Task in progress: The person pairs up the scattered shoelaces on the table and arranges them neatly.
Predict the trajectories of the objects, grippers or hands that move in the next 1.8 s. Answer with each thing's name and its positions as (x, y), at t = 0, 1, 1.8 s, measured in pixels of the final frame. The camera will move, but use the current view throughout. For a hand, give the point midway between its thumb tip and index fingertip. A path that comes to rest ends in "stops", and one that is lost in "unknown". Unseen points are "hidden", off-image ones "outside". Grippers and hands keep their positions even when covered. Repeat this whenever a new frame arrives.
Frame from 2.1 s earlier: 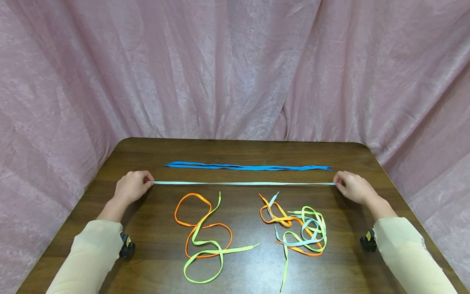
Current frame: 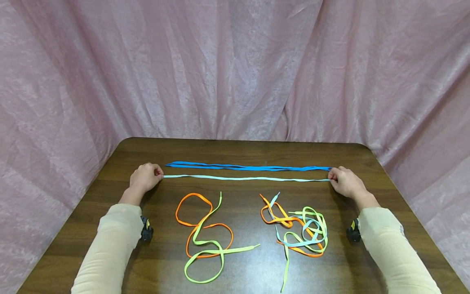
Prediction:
left hand: (160, 176) (165, 176) (196, 182)
right hand: (328, 180) (325, 181) (308, 187)

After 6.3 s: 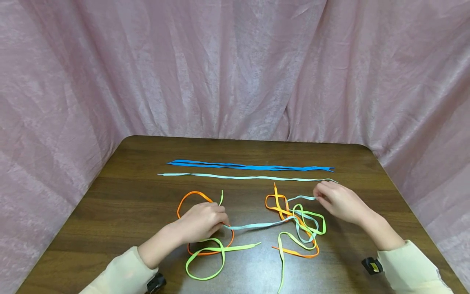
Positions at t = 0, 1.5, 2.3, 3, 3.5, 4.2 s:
light blue shoelace: (293, 218) (254, 203) (248, 210) stops
left hand: (222, 224) (150, 208) (148, 202) (147, 196) stops
right hand: (314, 198) (355, 197) (342, 209) (324, 206) (291, 202) (264, 209)

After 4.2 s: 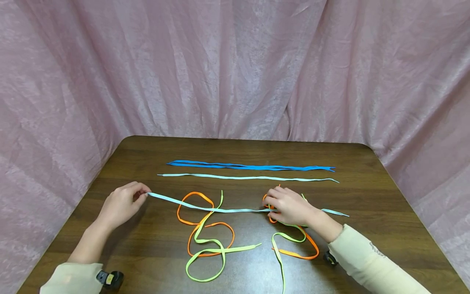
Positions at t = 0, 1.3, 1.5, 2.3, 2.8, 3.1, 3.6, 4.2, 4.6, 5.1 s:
light blue shoelace: (246, 211) (237, 197) (237, 195) (229, 188) (225, 186) (233, 184) (243, 181) (248, 179) stops
left hand: (146, 194) (141, 189) (139, 188) (126, 184) (122, 183) (128, 182) (141, 178) (154, 174) (158, 175) (159, 175)
right hand: (264, 209) (275, 199) (279, 197) (300, 192) (319, 187) (331, 185) (339, 182) (338, 179) (338, 181) (335, 182)

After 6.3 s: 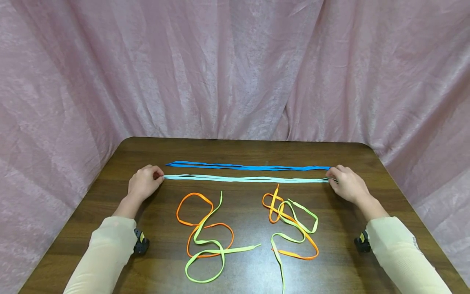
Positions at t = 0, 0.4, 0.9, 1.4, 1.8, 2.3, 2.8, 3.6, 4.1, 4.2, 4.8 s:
orange shoelace: (283, 214) (283, 214) (283, 214) (283, 214) (283, 214) (283, 212) (277, 209) (270, 206) (270, 205) (270, 208) (266, 214)
left hand: (161, 177) (169, 177) (182, 182) (194, 189) (201, 193) (212, 196) (224, 200) (258, 205) (264, 206) (263, 208) (259, 212)
right hand: (326, 178) (309, 180) (285, 187) (273, 191) (275, 194) (277, 186) (288, 178) (303, 176) (310, 178) (313, 179) (318, 184)

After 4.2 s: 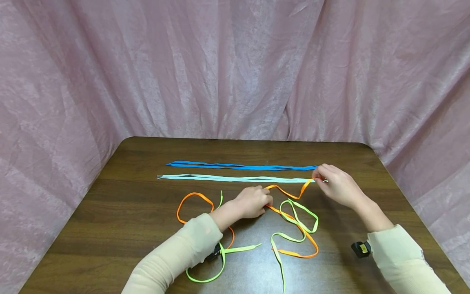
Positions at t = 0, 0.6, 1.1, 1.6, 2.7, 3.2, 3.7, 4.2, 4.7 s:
orange shoelace: (270, 207) (267, 214) (264, 214) (251, 202) (251, 200) (249, 194) stops
left hand: (263, 208) (260, 212) (256, 212) (243, 211) (211, 212) (197, 198) (183, 189) (170, 187) (162, 183)
right hand: (313, 179) (318, 184) (322, 186) (331, 187) (342, 192) stops

